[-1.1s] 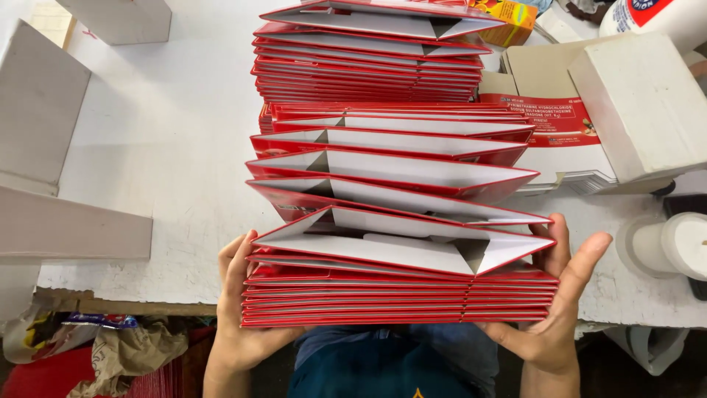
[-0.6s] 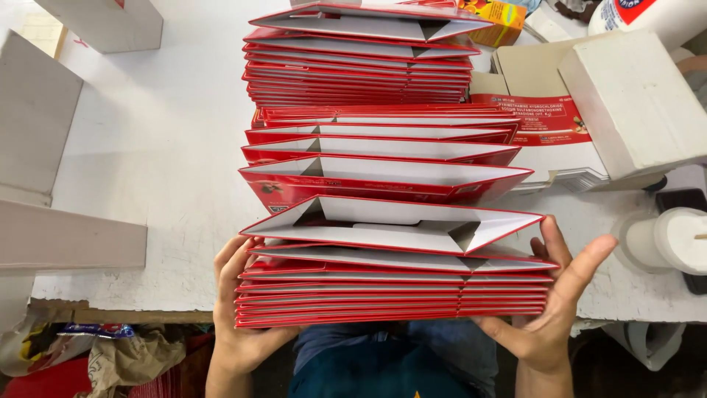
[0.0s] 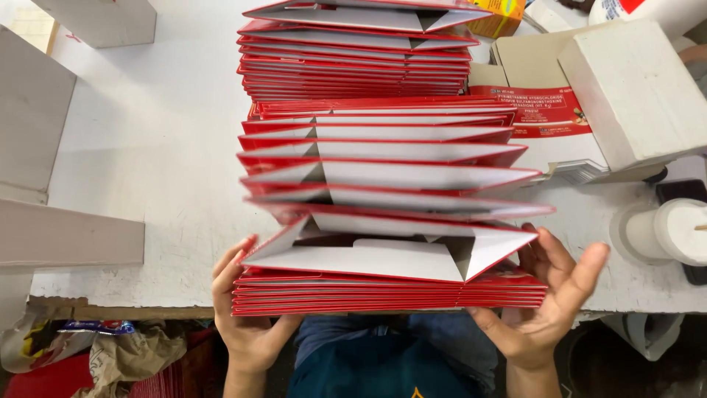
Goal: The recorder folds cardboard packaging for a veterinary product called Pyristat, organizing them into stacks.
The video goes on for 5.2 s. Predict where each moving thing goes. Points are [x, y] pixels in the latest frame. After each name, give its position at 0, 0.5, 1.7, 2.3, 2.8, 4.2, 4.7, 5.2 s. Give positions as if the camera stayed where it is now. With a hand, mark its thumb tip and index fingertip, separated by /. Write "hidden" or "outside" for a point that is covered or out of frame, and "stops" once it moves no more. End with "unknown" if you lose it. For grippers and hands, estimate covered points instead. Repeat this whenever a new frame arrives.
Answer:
stack of red folded Pyristat cartons: [389, 219] [389, 212] [389, 215] [378, 180] [374, 141] [341, 80] [263, 165] hidden
larger pile of red folded Pyristat cartons: [357, 51] [357, 51] [357, 51] [357, 51] [357, 51] [369, 145] [304, 232] hidden
left hand: [308, 305]/[239, 253] [307, 301]/[232, 256] [328, 321]/[205, 251] [296, 227]/[275, 198] [273, 185]/[221, 135] [306, 70]/[311, 72] [243, 173]/[257, 168] [101, 389]/[102, 365]
right hand: [476, 303]/[610, 248] [472, 291]/[615, 264] [450, 308]/[594, 247] [467, 201]/[559, 121] [477, 169]/[548, 87] unknown

